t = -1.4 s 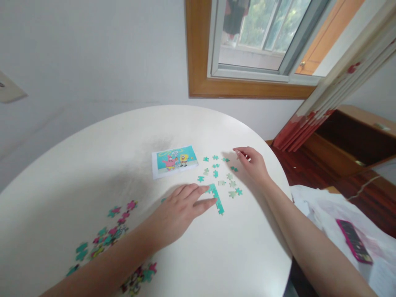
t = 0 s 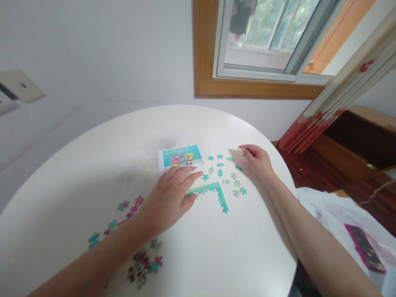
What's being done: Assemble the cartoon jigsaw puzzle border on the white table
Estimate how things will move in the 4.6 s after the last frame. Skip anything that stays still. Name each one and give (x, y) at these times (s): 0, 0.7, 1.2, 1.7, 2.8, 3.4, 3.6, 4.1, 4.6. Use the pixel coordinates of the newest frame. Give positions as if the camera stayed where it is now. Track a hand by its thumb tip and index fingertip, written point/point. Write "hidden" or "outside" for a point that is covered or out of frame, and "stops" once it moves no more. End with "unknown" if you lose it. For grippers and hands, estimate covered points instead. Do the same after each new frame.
left hand: (193, 191)/(201, 175) (156, 191)/(167, 200) (157, 193)/(167, 202) (159, 194)/(169, 203) (175, 192)/(191, 194) (183, 192)/(202, 191) (189, 193)/(204, 190) (203, 198)/(213, 187) (192, 186)/(207, 172)

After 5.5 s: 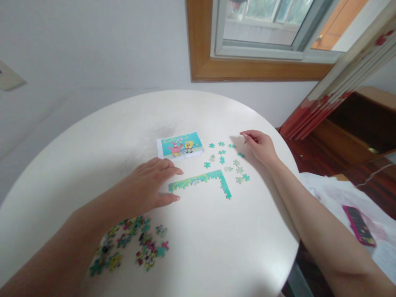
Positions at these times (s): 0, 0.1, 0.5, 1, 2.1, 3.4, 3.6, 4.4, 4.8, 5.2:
right hand: (244, 135)/(240, 134) (244, 135)/(240, 135) (244, 135)/(240, 135) (249, 138)/(245, 137) (237, 164)/(237, 161) (243, 169)/(239, 168) (245, 177)/(239, 175) (243, 187)/(242, 186) (242, 183)/(237, 180) (246, 188)/(242, 188)

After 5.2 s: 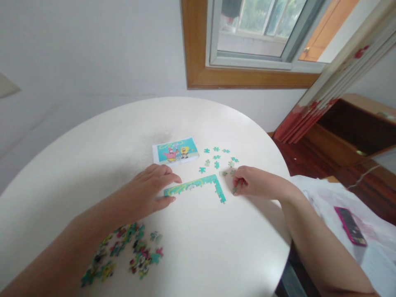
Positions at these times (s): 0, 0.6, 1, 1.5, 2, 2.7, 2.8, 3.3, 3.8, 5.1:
pale green jigsaw piece: (235, 191) (229, 204) (224, 205) stops
right hand: (240, 193)/(237, 192) (235, 208)/(234, 208) (230, 209)/(233, 211) (232, 215)/(226, 209) (233, 233)/(223, 213) (235, 226)/(226, 210) (233, 225)/(226, 211) (234, 220)/(228, 215) (234, 219)/(224, 209) (239, 218)/(228, 209)

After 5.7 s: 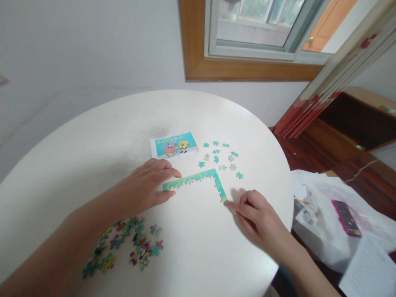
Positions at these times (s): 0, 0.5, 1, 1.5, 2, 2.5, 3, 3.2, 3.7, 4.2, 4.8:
right hand: (238, 213)/(225, 204) (242, 212)/(229, 202) (246, 140)/(235, 136) (254, 134)/(248, 132) (252, 135)/(246, 133) (226, 167)/(221, 164) (230, 162)/(223, 165) (227, 165)/(222, 166) (226, 170)/(222, 169) (226, 174)/(219, 169) (227, 169)/(223, 168)

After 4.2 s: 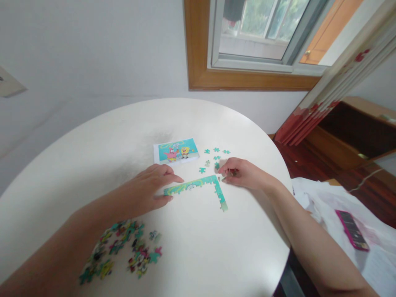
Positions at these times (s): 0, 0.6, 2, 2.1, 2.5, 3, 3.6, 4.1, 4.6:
pale green jigsaw piece: (223, 177) (225, 174) (221, 202) (221, 203) (219, 209) (228, 168) stops
right hand: (226, 180)/(220, 175) (228, 175)/(224, 174) (224, 201)/(219, 203) (222, 203)/(216, 206) (220, 206)/(213, 211) (231, 164)/(227, 165) (234, 159)/(229, 159) (240, 174)/(236, 171) (247, 166)/(240, 166)

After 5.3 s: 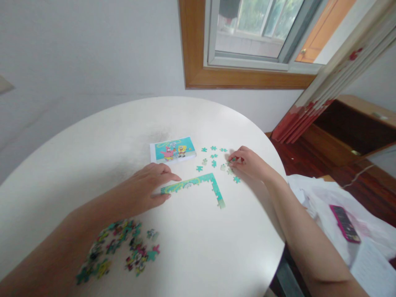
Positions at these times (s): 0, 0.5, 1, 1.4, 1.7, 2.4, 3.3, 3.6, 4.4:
pale green jigsaw piece: (230, 163) (229, 163) (230, 163) (235, 162) (235, 161) (230, 197) (215, 210) (214, 209) (221, 204)
left hand: (166, 193)/(179, 182) (166, 193)/(179, 182) (166, 192)/(179, 183) (166, 192)/(179, 182) (165, 192)/(179, 183) (166, 191)/(177, 183) (214, 213)/(216, 204) (212, 213)/(212, 208) (212, 212)/(210, 208)
right hand: (231, 164)/(227, 163) (232, 165)/(226, 161) (231, 166)/(232, 163) (235, 164)/(236, 163) (235, 162)/(240, 160) (235, 194)/(239, 195) (221, 209)/(227, 212) (231, 200)/(235, 202) (239, 209)/(228, 203)

